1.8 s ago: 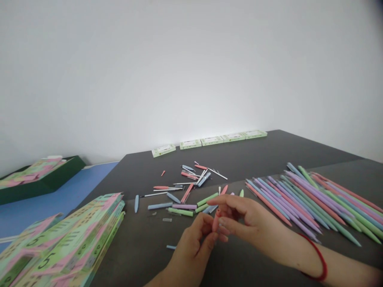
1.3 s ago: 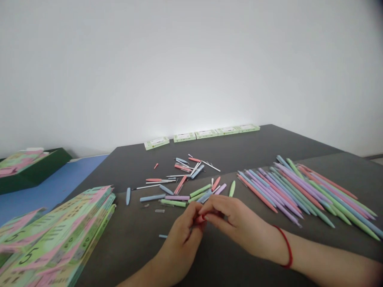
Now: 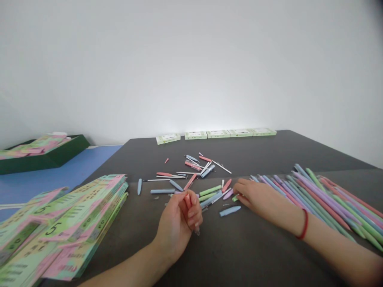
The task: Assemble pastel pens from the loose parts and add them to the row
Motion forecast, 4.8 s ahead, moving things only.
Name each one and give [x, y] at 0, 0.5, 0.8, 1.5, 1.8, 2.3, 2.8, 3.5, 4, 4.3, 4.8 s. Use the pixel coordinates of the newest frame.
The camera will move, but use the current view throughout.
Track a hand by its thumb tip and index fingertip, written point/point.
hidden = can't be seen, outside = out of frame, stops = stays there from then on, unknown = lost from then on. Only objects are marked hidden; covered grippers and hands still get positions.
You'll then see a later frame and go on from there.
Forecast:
coral pen barrel: [188, 202] [208, 231] [207, 229] [205, 223] [197, 210] [197, 211] [201, 214] [202, 215] [200, 213] [199, 212] [187, 200]
white ink refill: hidden hidden hidden [226, 200] [215, 217] [212, 224] [214, 228] [215, 230] [213, 228] [213, 226] [204, 216]
small metal spring: hidden hidden hidden hidden hidden hidden hidden [218, 204] [215, 209] [214, 205] [198, 191]
left hand: [190, 194]/[193, 205] [212, 224]/[211, 248] [233, 254]/[221, 280] [219, 223]/[214, 227] [214, 210]/[208, 210] [215, 211]/[204, 219] [219, 217]/[209, 223] [223, 220]/[210, 225] [221, 216]/[207, 222] [221, 215]/[207, 222] [207, 200]/[196, 209]
right hand: [239, 196]/[238, 199] [224, 198]/[225, 200] [222, 197]/[223, 199] [225, 197]/[226, 199] [215, 218]/[218, 220] [226, 205]/[228, 206] [228, 205]/[226, 209] [217, 200]/[221, 204] [217, 210]/[218, 211] [216, 217]/[215, 213] [243, 186]/[239, 189]

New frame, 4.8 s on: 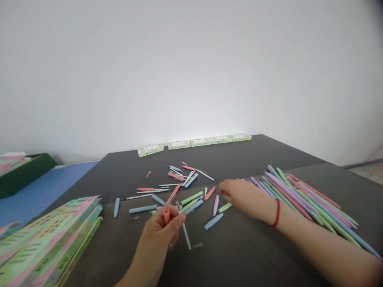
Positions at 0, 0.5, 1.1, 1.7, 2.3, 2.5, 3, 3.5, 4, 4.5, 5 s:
coral pen barrel: [167, 217] [176, 225] [175, 223] [175, 222] [178, 229] [180, 230] [187, 238] [186, 239] [175, 229] [177, 224] [177, 221]
white ink refill: [185, 231] [192, 239] [190, 238] [190, 237] [194, 244] [194, 247] [201, 260] [200, 262] [188, 221] [189, 213] [189, 212]
small metal spring: [178, 205] [189, 214] [188, 214] [188, 213] [193, 218] [195, 220] [203, 230] hidden hidden hidden hidden
coral pen tip section: [210, 193] [207, 198] [212, 212] [211, 209] [217, 216] [217, 216] [207, 209] [202, 222] [196, 223] [205, 202] [204, 203]
blue pen tip section: [214, 221] [214, 221] [220, 237] [251, 279] stops
purple pen tip section: [216, 205] [216, 205] [222, 220] [231, 230] stops
green pen tip section: [225, 207] [225, 207] [230, 221] [252, 225] stops
left hand: [186, 213]/[176, 225] [195, 221]/[184, 233] [193, 221]/[183, 231] [193, 221]/[184, 231] [199, 228]/[188, 237] [202, 230]/[189, 239] [209, 247]/[196, 250] [209, 246]/[195, 251] [182, 209]/[184, 222] [181, 224]/[184, 221] [177, 223]/[181, 219]
right hand: [223, 193]/[221, 196] [209, 196]/[210, 198] [213, 202]/[212, 204] [216, 208]/[216, 209] [215, 214]/[216, 214] [214, 214]/[215, 213] [212, 201]/[210, 205] [206, 216]/[202, 222] [195, 226]/[194, 228] [209, 202]/[202, 205] [208, 204]/[203, 205]

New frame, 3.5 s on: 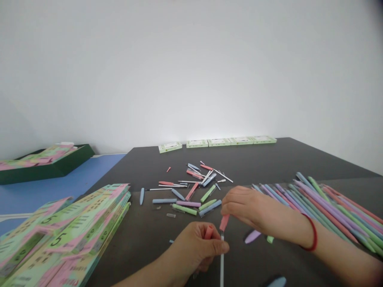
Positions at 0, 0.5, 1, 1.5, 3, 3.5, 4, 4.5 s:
coral pen barrel: [208, 234] [197, 223] [198, 219] [197, 216] [212, 228] [210, 224] [209, 219] [207, 217]
white ink refill: [222, 259] [209, 218] [210, 210] [209, 209] hidden hidden hidden hidden
coral pen tip section: [225, 221] [217, 220] [228, 202] [226, 203] [218, 229] [219, 225] [219, 222] [220, 219]
left hand: [231, 246]/[216, 247] [205, 206]/[205, 218] [202, 219]/[205, 217] [197, 218]/[201, 214] [208, 229]/[207, 233] [209, 224]/[209, 227] [209, 219]/[205, 220] [207, 217]/[204, 219]
right hand: [229, 216]/[224, 221] [215, 224]/[214, 226] [232, 202]/[224, 204] [230, 204]/[224, 205] [215, 224]/[224, 242] [215, 219]/[220, 232] [217, 223]/[221, 229] [217, 220]/[222, 224]

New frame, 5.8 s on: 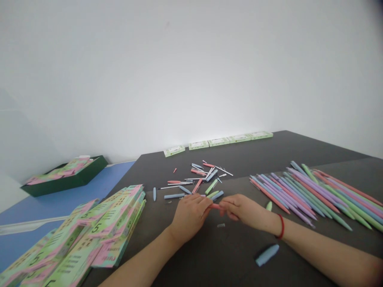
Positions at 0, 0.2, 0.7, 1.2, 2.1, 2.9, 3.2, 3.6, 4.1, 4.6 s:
coral pen barrel: [213, 206] [213, 206] [201, 186] [183, 198] [199, 193] [260, 190] [264, 193] stops
coral pen tip section: [220, 207] [222, 207] [220, 200] [206, 212] [214, 206] [263, 207] [280, 207] stops
blue pen tip section: [267, 255] [267, 255] [267, 255] [267, 255] [267, 255] [272, 249] [264, 237] [233, 211] [217, 205] [210, 198]
purple pen tip section: hidden hidden hidden [266, 213] [266, 213] [266, 213] [266, 213] [240, 202] [229, 194] [222, 188]
green pen tip section: [269, 206] [269, 206] [269, 206] [269, 206] [269, 206] [269, 206] [269, 206] [269, 206] [236, 209] [221, 196]
blue pen barrel: hidden hidden hidden hidden hidden hidden hidden [260, 189] [221, 186] [227, 188]
left hand: [213, 206]/[211, 207] [212, 206]/[211, 207] [201, 190]/[196, 174] [171, 179]/[174, 197] [186, 183]/[206, 189] outside outside/[275, 267] [234, 235]/[239, 221] [208, 211]/[210, 209] [222, 234]/[225, 234]
right hand: [219, 203]/[224, 217] [219, 208]/[224, 211] [217, 198]/[216, 210] [214, 202]/[207, 221] [215, 213]/[216, 223] [277, 195]/[278, 196] [273, 184]/[276, 180] [266, 198]/[271, 198] [226, 191]/[226, 194] [237, 198]/[234, 200]

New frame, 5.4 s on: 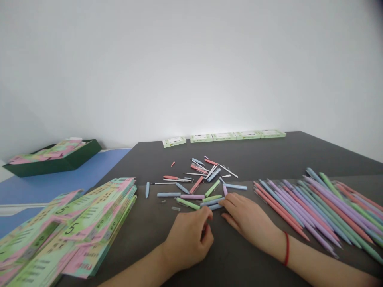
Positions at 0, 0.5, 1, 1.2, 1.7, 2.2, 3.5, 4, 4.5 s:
blue pen barrel: [211, 203] [211, 203] [211, 203] [208, 200] [223, 253] [220, 225] [224, 250] [224, 245] [220, 239]
small clear plastic sleeve: [176, 209] [176, 209] [176, 209] [176, 209] [176, 209] [176, 209] [176, 209] [174, 209] [237, 235]
left hand: [205, 228]/[210, 224] [201, 231]/[207, 234] [204, 223]/[206, 227] [204, 216]/[205, 222] [218, 232]/[220, 236] [215, 228]/[214, 227] [222, 259]/[220, 251] [229, 267]/[226, 258] [219, 243]/[224, 242]
right hand: [226, 214]/[222, 211] [218, 203]/[216, 205] [216, 199]/[217, 201] [218, 198]/[219, 200] [222, 258]/[229, 261] [230, 233]/[228, 231] [218, 200]/[218, 204] [179, 206]/[178, 205] [249, 235]/[246, 240]

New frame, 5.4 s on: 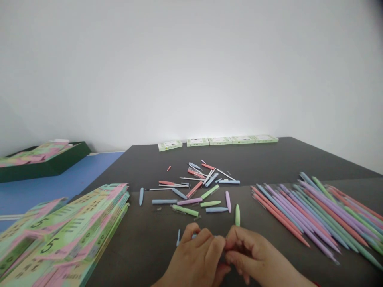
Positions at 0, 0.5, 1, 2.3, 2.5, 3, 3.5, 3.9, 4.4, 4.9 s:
blue pen barrel: [195, 237] [195, 237] [195, 237] [195, 237] [195, 237] [195, 237] [195, 237] [195, 237] [212, 239] [218, 238]
small blue clicker piece: hidden hidden hidden [234, 252] [234, 253] [234, 259] [233, 262] [233, 263] [233, 253] [236, 236]
left hand: [224, 259]/[226, 251] [234, 284]/[229, 280] [221, 261]/[226, 264] [223, 256]/[225, 260] [224, 257]/[226, 261] [227, 263]/[230, 268] [226, 265]/[227, 273] [227, 267]/[225, 277] [217, 250]/[217, 233] [215, 241]/[218, 241]
right hand: [226, 256]/[227, 257] [213, 191]/[213, 194] [189, 182]/[189, 181] [239, 253]/[238, 254] [240, 254]/[236, 253] [241, 267]/[236, 263] [238, 262]/[242, 273] [235, 266]/[239, 276] [239, 254]/[243, 264] [245, 240]/[247, 251]

